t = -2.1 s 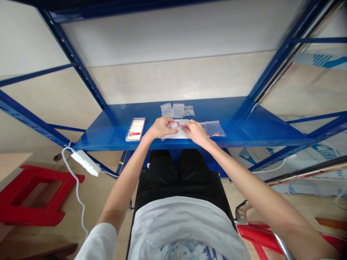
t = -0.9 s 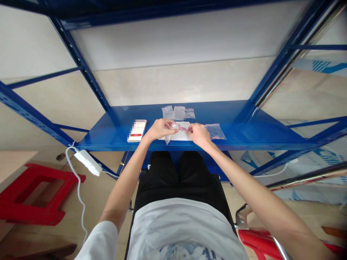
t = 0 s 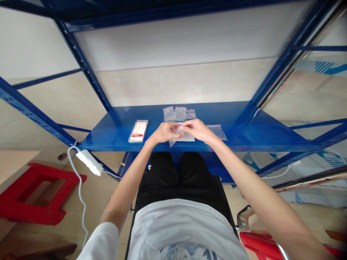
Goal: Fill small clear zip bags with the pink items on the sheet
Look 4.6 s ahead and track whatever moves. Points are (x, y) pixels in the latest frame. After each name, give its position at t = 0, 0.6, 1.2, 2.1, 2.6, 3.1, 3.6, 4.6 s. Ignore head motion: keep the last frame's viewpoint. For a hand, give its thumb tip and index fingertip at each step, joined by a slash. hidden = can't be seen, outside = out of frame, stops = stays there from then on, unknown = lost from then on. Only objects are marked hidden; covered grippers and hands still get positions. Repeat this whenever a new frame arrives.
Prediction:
right hand: (181, 128)/(181, 131) (188, 131)/(187, 132) (181, 128)/(181, 130) (187, 131)/(185, 131) (181, 127)/(180, 128) (190, 128)/(188, 129) (189, 128)/(188, 129) (185, 130)/(182, 131)

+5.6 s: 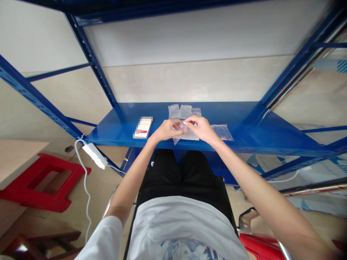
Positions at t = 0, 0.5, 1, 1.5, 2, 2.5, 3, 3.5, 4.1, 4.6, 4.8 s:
small clear zip bag: (179, 133) (178, 132) (178, 132) (178, 132) (178, 133) (183, 127) (184, 126) (184, 127) stops
left hand: (186, 132)/(184, 127) (185, 131)/(183, 126) (185, 132)/(183, 127) (185, 132)/(184, 127) (185, 129)/(181, 122) (183, 123)/(180, 123) (181, 118)/(180, 120) (183, 121)/(182, 123) stops
right hand: (185, 123)/(183, 125) (193, 126)/(189, 127) (192, 123)/(190, 124) (181, 124)/(182, 129) (180, 132)/(184, 130) (184, 123)/(189, 119) (188, 121)/(191, 122) (185, 123)/(188, 124) stops

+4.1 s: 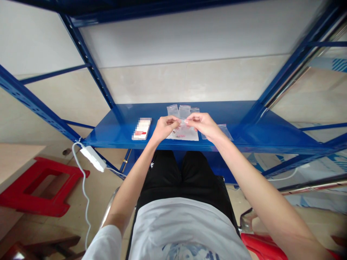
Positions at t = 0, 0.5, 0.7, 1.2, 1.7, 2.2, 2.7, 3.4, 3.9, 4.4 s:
small clear zip bag: (183, 129) (181, 130) (182, 130) (182, 128) (192, 133) (232, 129) (235, 132) stops
small clear zip bag: (184, 111) (184, 111) (184, 111) (184, 111) (184, 111) (184, 111) (184, 111) (184, 111) (186, 110) (189, 118)
left hand: (182, 122)/(181, 124) (182, 124)/(180, 126) (181, 123)/(180, 126) (183, 122)/(181, 122) (192, 125)/(190, 124) (229, 130)/(225, 122) (234, 129)/(232, 122) (180, 115)/(177, 112) (183, 115)/(181, 113) (184, 121)/(182, 117)
right hand: (183, 121)/(186, 124) (182, 124)/(185, 126) (183, 123)/(186, 126) (184, 117)/(185, 121) (198, 124)/(196, 129) (233, 131)/(240, 123) (244, 133)/(237, 131) (193, 117)/(192, 117) (190, 118)/(191, 114) (191, 116)/(195, 110)

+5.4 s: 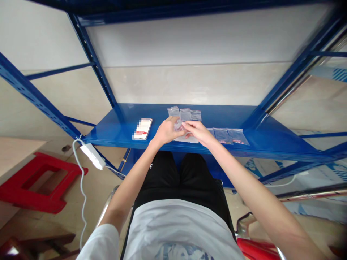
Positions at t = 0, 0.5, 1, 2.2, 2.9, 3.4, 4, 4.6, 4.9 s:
small clear zip bag: (178, 128) (168, 121) (166, 122) (172, 135) (167, 131) (167, 130) (167, 131) (171, 134) (174, 137)
left hand: (186, 131)/(182, 120) (173, 123)/(169, 115) (173, 123)/(169, 117) (182, 137)/(182, 130) (177, 129)/(174, 124) (175, 126)/(170, 122) (175, 127)/(171, 123) (181, 132)/(178, 127) (186, 136)/(184, 131)
right hand: (181, 124)/(180, 130) (182, 130)/(181, 131) (178, 134)/(176, 134) (178, 130)/(180, 130) (193, 127)/(189, 127) (192, 130)/(189, 130) (190, 131)/(187, 131) (187, 127)/(186, 128) (180, 130)/(180, 132)

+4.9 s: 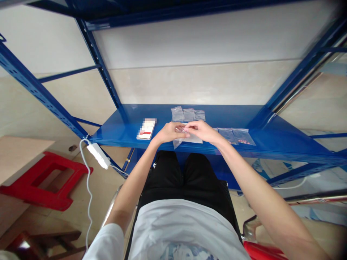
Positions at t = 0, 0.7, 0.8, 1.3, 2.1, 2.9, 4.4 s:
left hand: (190, 136)/(188, 131) (187, 132)/(183, 127) (187, 133)/(184, 128) (190, 133)/(188, 127) (187, 130)/(184, 126) (189, 133)/(187, 128) (187, 132)/(184, 127)
right hand: (184, 130)/(184, 132) (191, 129)/(190, 130) (190, 127)/(189, 128) (187, 121)/(188, 126) (195, 129)/(193, 130) (188, 123)/(187, 125) (196, 129)/(192, 129)

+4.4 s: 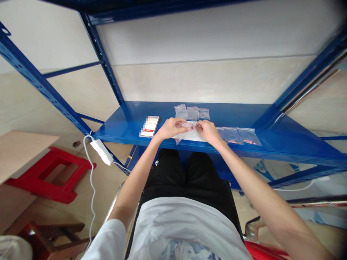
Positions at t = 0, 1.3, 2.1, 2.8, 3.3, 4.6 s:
right hand: (199, 127)/(195, 128) (199, 126)/(195, 125) (200, 125)/(197, 126) (194, 124)/(192, 125) (195, 128)/(193, 129) (186, 126)/(191, 133)

